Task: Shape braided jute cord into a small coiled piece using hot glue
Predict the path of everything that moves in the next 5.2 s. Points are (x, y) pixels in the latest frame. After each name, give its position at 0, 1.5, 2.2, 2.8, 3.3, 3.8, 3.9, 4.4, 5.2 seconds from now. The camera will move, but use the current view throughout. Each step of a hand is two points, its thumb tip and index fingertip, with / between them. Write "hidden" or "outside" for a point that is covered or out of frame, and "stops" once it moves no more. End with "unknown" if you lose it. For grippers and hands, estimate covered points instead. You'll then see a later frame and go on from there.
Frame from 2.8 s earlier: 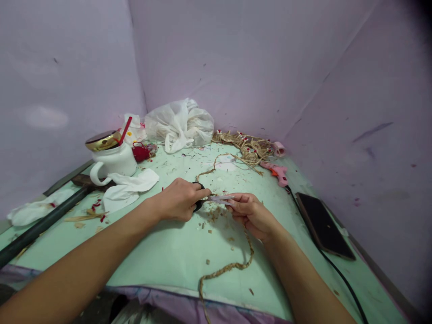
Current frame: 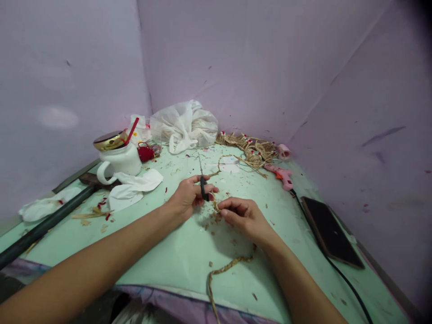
black-handled scissors: (203, 179) (197, 168) (200, 169) (201, 168) (217, 197) (217, 199) (217, 200) (212, 179) (213, 179)
braided jute cord: (217, 208) (217, 205) (217, 204) (219, 204) (254, 236) (255, 239) (255, 240) (255, 243) (252, 237)
left hand: (215, 187)/(208, 179) (210, 179)/(201, 166) (213, 181)/(205, 169) (214, 181)/(206, 171) (204, 208)/(217, 195) (201, 210)/(216, 197) (200, 210)/(217, 198) (200, 192)/(209, 191) (199, 193)/(209, 185)
right hand: (219, 211)/(218, 209) (218, 213)/(222, 216) (218, 214)/(214, 201) (218, 210)/(220, 207) (228, 207)/(226, 201) (228, 208)/(226, 203) (228, 208)/(225, 203) (229, 200)/(226, 199) (234, 200)/(226, 195)

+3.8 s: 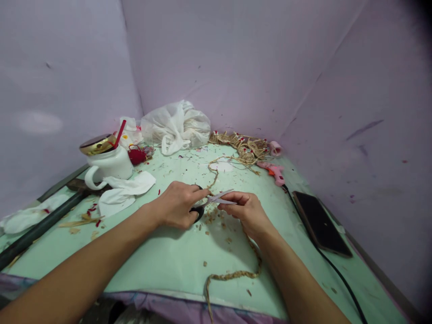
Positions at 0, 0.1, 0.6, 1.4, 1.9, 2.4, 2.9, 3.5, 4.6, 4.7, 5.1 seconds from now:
black-handled scissors: (210, 199) (210, 200) (204, 179) (205, 179) (206, 191) (203, 189) (199, 177) (181, 162) (183, 162) (183, 161) (184, 167)
braided jute cord: (247, 237) (247, 237) (247, 240) (245, 235) (245, 234) (247, 235) (245, 233) (205, 207) (217, 219) (218, 218) (228, 224)
left hand: (194, 210)/(209, 197) (193, 211)/(210, 198) (193, 193)/(202, 191) (192, 194)/(202, 185) (191, 202)/(206, 186) (187, 198)/(203, 188) (201, 191)/(203, 184) (188, 171)/(188, 162) (194, 178)/(190, 162) (193, 177)/(189, 162) (194, 173)/(188, 166)
right hand: (220, 207)/(218, 202) (220, 208)/(217, 203) (221, 199)/(219, 198) (226, 199)/(219, 194) (228, 197)/(221, 188) (230, 194)/(225, 185) (228, 195)/(221, 187) (210, 215)/(208, 214) (211, 212)/(205, 215) (211, 210)/(209, 213) (217, 204)/(216, 202)

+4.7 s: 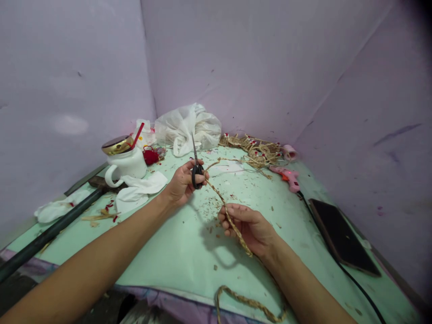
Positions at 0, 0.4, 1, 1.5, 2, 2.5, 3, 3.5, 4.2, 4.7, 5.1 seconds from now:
black-handled scissors: (196, 163) (196, 168) (220, 191) (220, 195) (219, 195) (217, 181) (219, 189) (218, 188) (219, 191) (218, 193) (215, 183)
braided jute cord: (230, 221) (240, 228) (259, 236) (258, 240) (257, 238) (259, 235) (254, 237) (257, 242) (264, 250) (262, 252) (261, 246)
left hand: (206, 179)/(202, 164) (206, 175)/(200, 168) (204, 202)/(215, 187) (206, 207)/(218, 190) (204, 207)/(219, 193) (203, 197)/(216, 185) (206, 200)/(219, 194) (205, 200)/(218, 184) (204, 199)/(218, 184) (201, 200)/(217, 186) (203, 195)/(215, 189)
right hand: (224, 213)/(221, 215) (229, 207)/(228, 205) (245, 205)/(233, 190) (241, 209)/(227, 194) (241, 209)/(227, 199) (242, 205)/(232, 190) (240, 205)/(235, 197) (239, 192)/(233, 184) (237, 197)/(228, 191) (234, 199)/(227, 195) (237, 198)/(229, 190)

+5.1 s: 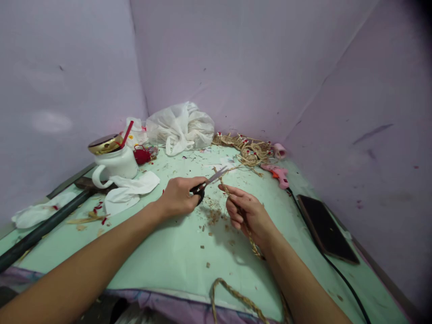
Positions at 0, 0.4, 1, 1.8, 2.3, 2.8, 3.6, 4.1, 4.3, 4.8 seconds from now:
black-handled scissors: (208, 182) (210, 183) (210, 190) (211, 190) (201, 177) (198, 176) (207, 182) (208, 182) (203, 178) (211, 189)
braided jute cord: (252, 242) (247, 242) (248, 242) (246, 242) (236, 242) (236, 243) (237, 245) (238, 250) (238, 250) (244, 244)
left hand: (196, 195)/(207, 188) (195, 196)/(209, 183) (194, 201)/(210, 186) (196, 199)/(210, 194) (207, 185)/(206, 176) (207, 185)/(204, 176) (219, 195)/(213, 182) (217, 196)/(212, 183) (211, 193)/(207, 179) (198, 201)/(206, 190)
right hand: (229, 196)/(221, 189) (229, 204)/(220, 186) (226, 196)/(219, 192) (226, 197)/(219, 195) (214, 214)/(214, 209) (215, 214)/(215, 210) (213, 204)/(220, 213) (217, 201)/(223, 208) (216, 208)/(217, 212) (230, 198)/(232, 200)

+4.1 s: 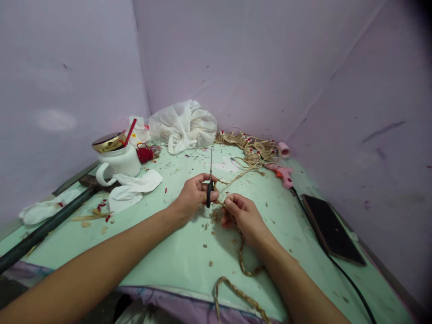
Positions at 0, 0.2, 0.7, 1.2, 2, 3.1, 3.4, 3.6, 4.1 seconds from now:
black-handled scissors: (211, 181) (205, 177) (213, 187) (213, 193) (210, 184) (223, 196) (220, 194) (217, 195) (216, 195)
braided jute cord: (241, 249) (241, 249) (247, 243) (248, 243) (249, 243) (232, 238) (233, 236) stops
left hand: (220, 194)/(214, 181) (214, 192)/(210, 177) (200, 200)/(209, 188) (197, 200)/(208, 192) (198, 194)/(208, 189) (227, 214)/(221, 197) (218, 209)/(219, 196) (204, 206)/(216, 194) (201, 204)/(215, 191)
right hand: (220, 200)/(226, 207) (219, 206)/(220, 211) (233, 197)/(235, 199) (238, 195)/(237, 197) (236, 195)/(237, 198) (222, 200)/(226, 192) (227, 199)/(230, 189) (228, 202)/(229, 188) (226, 208)/(221, 199)

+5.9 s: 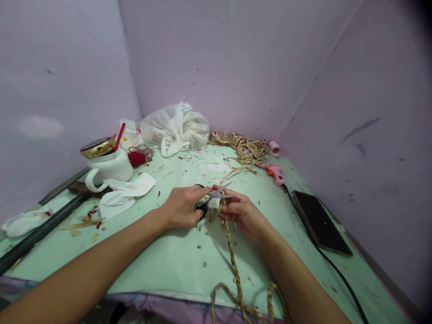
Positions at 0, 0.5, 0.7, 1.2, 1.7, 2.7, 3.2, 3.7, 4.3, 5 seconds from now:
black-handled scissors: (211, 194) (210, 196) (210, 194) (205, 185) (214, 190) (204, 182) (208, 194) (207, 195) (202, 180) (202, 180)
braided jute cord: (228, 233) (226, 234) (227, 233) (216, 234) (215, 233) (219, 233) (223, 233) (223, 234) (225, 233) (227, 233)
left hand: (198, 209)/(213, 191) (193, 206)/(210, 196) (194, 203)/(208, 198) (215, 201)/(211, 187) (218, 209)/(218, 195) (205, 198)/(207, 185) (195, 206)/(208, 189) (189, 205)/(207, 192) (196, 195)/(204, 189) (202, 197)/(204, 186)
right hand: (222, 211)/(210, 189) (220, 211)/(211, 190) (221, 211)/(211, 188) (210, 213)/(207, 184) (214, 201)/(213, 191) (213, 208)/(207, 192) (215, 207)/(209, 198) (215, 208)/(213, 206) (215, 208)/(209, 196) (225, 212)/(222, 193)

